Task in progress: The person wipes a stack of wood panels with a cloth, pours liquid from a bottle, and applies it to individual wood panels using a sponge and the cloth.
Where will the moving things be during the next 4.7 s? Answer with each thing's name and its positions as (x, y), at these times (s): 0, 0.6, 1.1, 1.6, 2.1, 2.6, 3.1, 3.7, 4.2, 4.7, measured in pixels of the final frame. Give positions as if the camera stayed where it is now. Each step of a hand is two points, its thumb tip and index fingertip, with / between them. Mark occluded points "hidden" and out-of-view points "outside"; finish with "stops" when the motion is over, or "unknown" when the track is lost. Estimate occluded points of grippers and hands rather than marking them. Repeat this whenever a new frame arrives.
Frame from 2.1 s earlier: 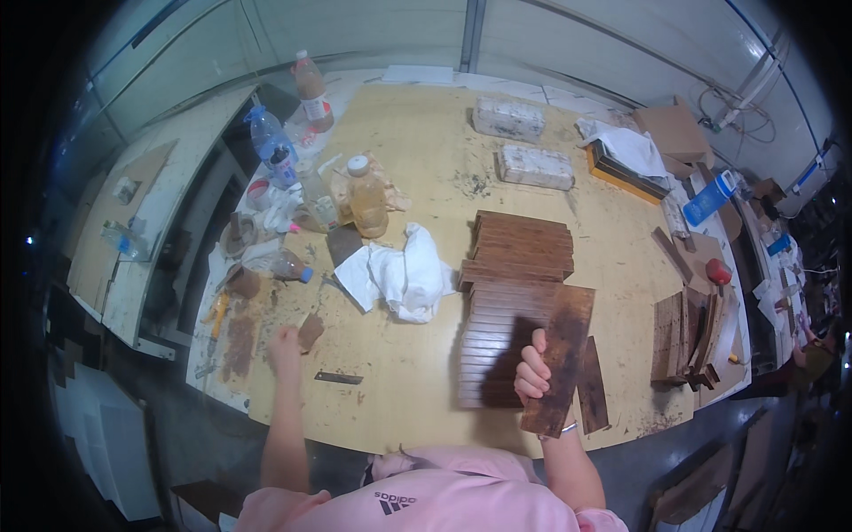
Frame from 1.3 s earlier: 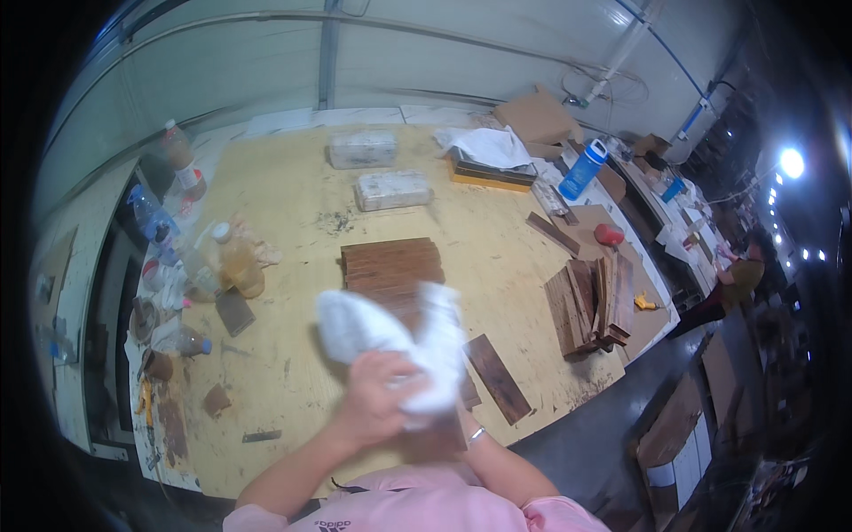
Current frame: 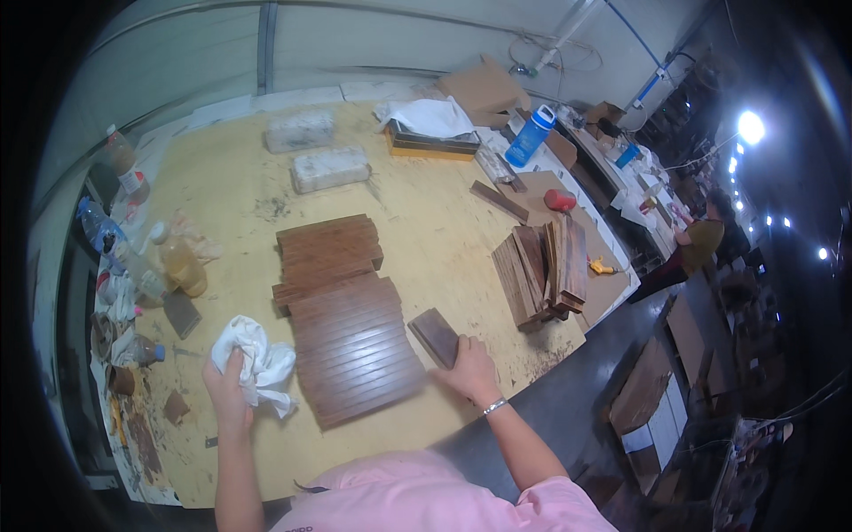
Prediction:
white cloth: (256, 362) (251, 378) (255, 379) (328, 393) (327, 366) (274, 328) stops
yellow sponge with brown face: (176, 407) (176, 407) (176, 407) (176, 407) (176, 407) (176, 407) (179, 408) (243, 373) (336, 392) (354, 384)
dark wood panel: (441, 342) (469, 348) stops
dark wood panel: (375, 407) (375, 407) (373, 413) (381, 421) (352, 345) (363, 338) (379, 342) (370, 324) (391, 329) (416, 325)
left hand: (236, 350)/(235, 336) (229, 366)/(229, 353) (238, 368)/(235, 352) (328, 421)/(328, 396) (321, 411)/(338, 396) (289, 382)/(288, 358) (177, 416)/(168, 406) (253, 395)/(234, 360) (294, 379)/(297, 371) (354, 402)/(341, 381)
right hand: (439, 366)/(462, 344) (393, 410)/(394, 395) (393, 413)/(391, 404) (377, 425)/(380, 416) (370, 373)/(368, 366) (366, 340)/(359, 316) (377, 329)/(349, 338) (378, 306)/(342, 317) (399, 317)/(367, 325) (432, 311)/(394, 316)

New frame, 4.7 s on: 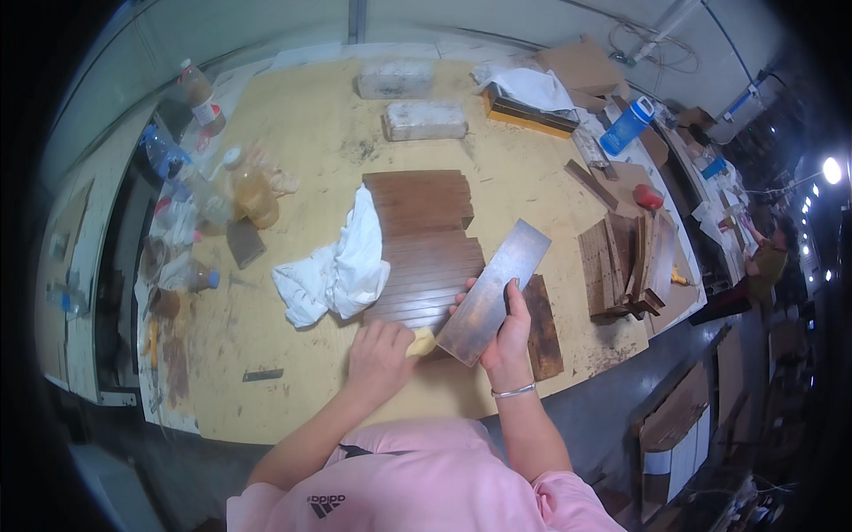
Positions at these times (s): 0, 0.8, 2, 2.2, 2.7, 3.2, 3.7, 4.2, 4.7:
yellow sponge with brown face: (419, 342) (441, 380) (400, 334) (394, 325) (381, 337) (406, 345) (423, 353) (380, 329) (415, 362)
left hand: (415, 360)/(408, 336) (432, 385)/(432, 361) (386, 331)/(396, 311) (384, 330)/(384, 296) (371, 342)/(375, 318) (410, 365)/(404, 338) (417, 365)/(417, 343) (392, 348)/(388, 325) (412, 382)/(419, 361)
right hand: (518, 281)/(478, 278) (534, 277)/(494, 267) (506, 275)/(479, 271) (503, 275)/(478, 271) (507, 276)/(482, 272) (506, 275)/(480, 272) (505, 279)/(477, 273) (501, 281)/(468, 275) (497, 282)/(459, 280)

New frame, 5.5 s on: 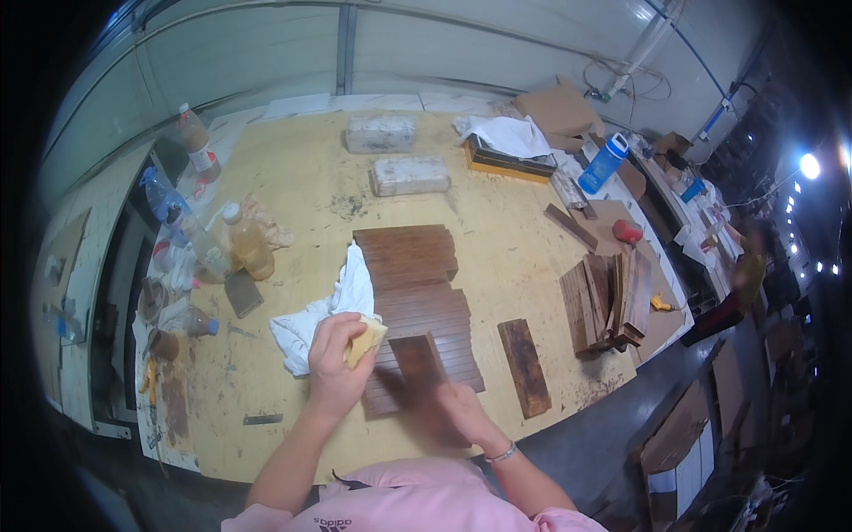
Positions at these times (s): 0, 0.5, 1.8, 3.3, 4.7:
yellow sponge with brown face: (365, 340) (359, 345) (455, 411) (401, 405) (219, 389)
dark wood panel: (429, 386) (454, 388) (469, 373) (488, 341) (421, 398)
left hand: (376, 350)/(367, 330) (366, 358)/(356, 337) (452, 422)/(452, 395) (394, 418)/(397, 397) (320, 297)/(323, 279)
right hand: (437, 385)/(434, 399) (458, 372)/(446, 356) (456, 363)/(433, 366) (501, 318)/(467, 313) (432, 358)/(389, 372)

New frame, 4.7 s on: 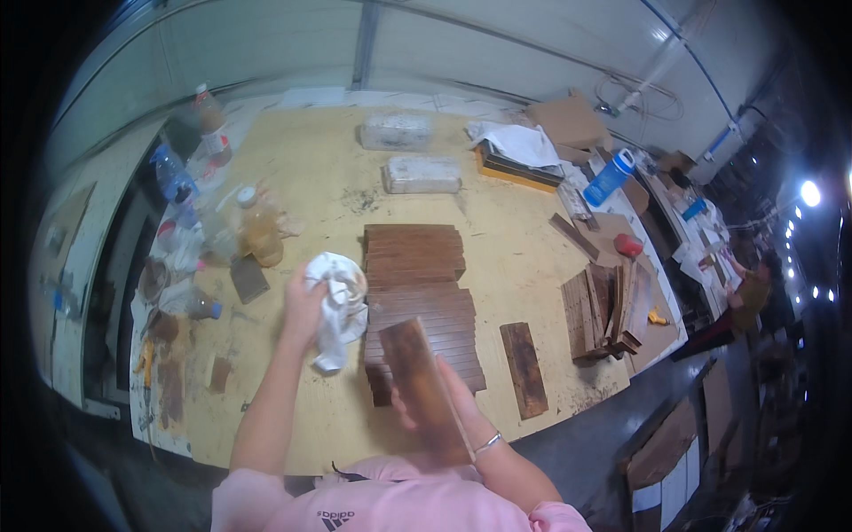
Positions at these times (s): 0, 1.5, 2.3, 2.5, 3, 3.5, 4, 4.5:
white cloth: (337, 303) (371, 310) (380, 353) (395, 302) (407, 361) (418, 367) (370, 339) (329, 338)
dark wood panel: (426, 391) (426, 384) (432, 402) (421, 389) (469, 345) (494, 341) (535, 356) (529, 368)
left hand: (330, 287)/(333, 269) (385, 315)/(385, 303) (417, 363)/(426, 352) (391, 318)/(406, 296) (406, 390)/(423, 371) (416, 424)/(446, 420) (326, 377)/(344, 366) (310, 353)/(318, 339)
right hand: (439, 352)/(395, 364) (439, 340)/(395, 355) (431, 352)/(400, 368) (434, 346)/(398, 366) (504, 310)/(456, 313) (529, 317)/(485, 314) (534, 333)/(545, 325) (437, 409)/(440, 395)

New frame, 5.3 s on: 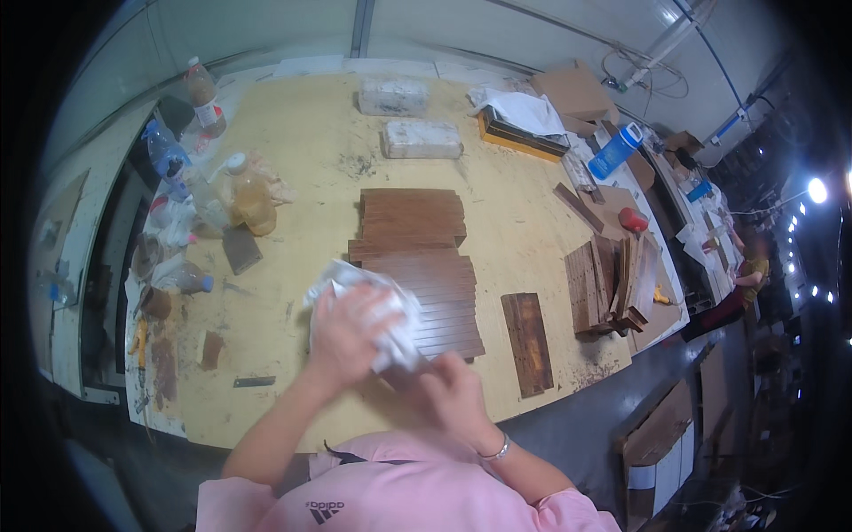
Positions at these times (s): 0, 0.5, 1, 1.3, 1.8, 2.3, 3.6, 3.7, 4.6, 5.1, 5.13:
white cloth: (375, 309) (385, 351) (328, 304) stops
yellow sponge with brown face: (209, 350) (209, 350) (209, 350) (209, 350) (239, 343) (388, 363) (378, 388) (352, 377) (336, 270) (366, 297) (353, 293)
dark wood panel: (410, 379) (440, 314) (450, 320) (449, 319) (434, 301) (465, 307) (454, 300) (451, 302) (408, 362) stops
left hand: (369, 332)/(383, 309) (396, 393)/(424, 381) (283, 330)/(280, 313) (196, 361)/(193, 357) (244, 356)/(236, 342) (383, 389)/(382, 356) (370, 393)/(367, 373) (354, 383)/(348, 356) (331, 303)/(347, 272) (345, 319)/(365, 291) (340, 317)/(358, 290)
right hand: (423, 374)/(430, 366) (446, 320)/(453, 308) (466, 329)/(457, 296) (472, 326)/(443, 302) (451, 282)/(419, 284) (485, 291)/(456, 287) (488, 285)/(455, 275) (480, 287)/(453, 278) (419, 343)/(395, 343) (414, 356)/(404, 349) (415, 356)/(405, 349)

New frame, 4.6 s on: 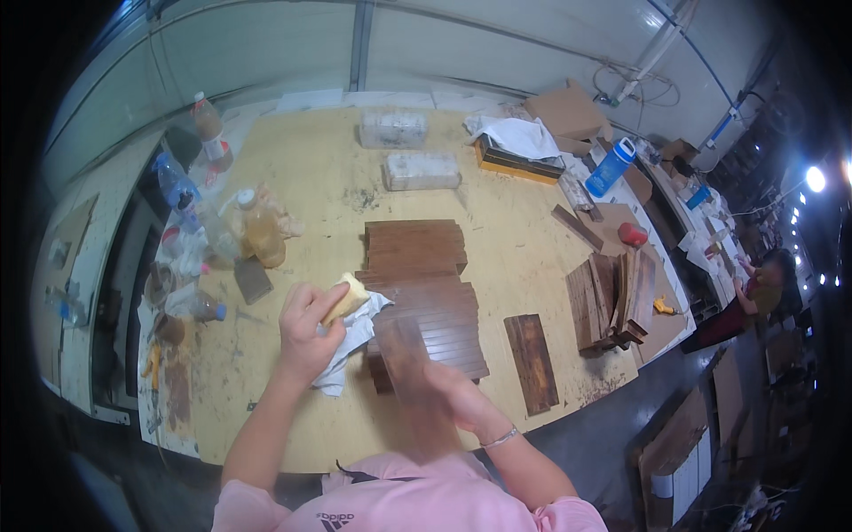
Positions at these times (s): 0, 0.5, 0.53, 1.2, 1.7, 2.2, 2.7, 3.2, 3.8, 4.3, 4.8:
yellow sponge with brown face: (346, 298) (374, 322) (361, 319) (452, 405) (375, 304) (435, 406) (452, 406) (445, 411) (334, 350) (329, 362) (302, 371)
dark wood panel: (415, 383) (416, 381) (416, 381) (451, 350) (442, 379) (474, 344) (484, 338) (477, 344) (532, 345) (535, 361) (535, 361)
left hand: (341, 328)/(356, 300) (355, 343)/(373, 317) (350, 342)/(367, 316) (429, 423)/(445, 392) (371, 328)/(379, 294) (420, 427)/(446, 412) (423, 427)/(447, 412) (415, 430)/(438, 413) (329, 370)/(327, 341) (323, 382)/(319, 352) (300, 385)/(293, 357)
right hand: (425, 365)/(403, 366) (421, 377)/(412, 371) (422, 377)/(413, 371) (442, 343)/(418, 342) (441, 348)/(399, 361) (491, 314)/(445, 311) (502, 308)/(457, 301) (500, 318)/(459, 322) (529, 334)/(534, 329) (460, 375)/(466, 361) (444, 402)/(445, 393)

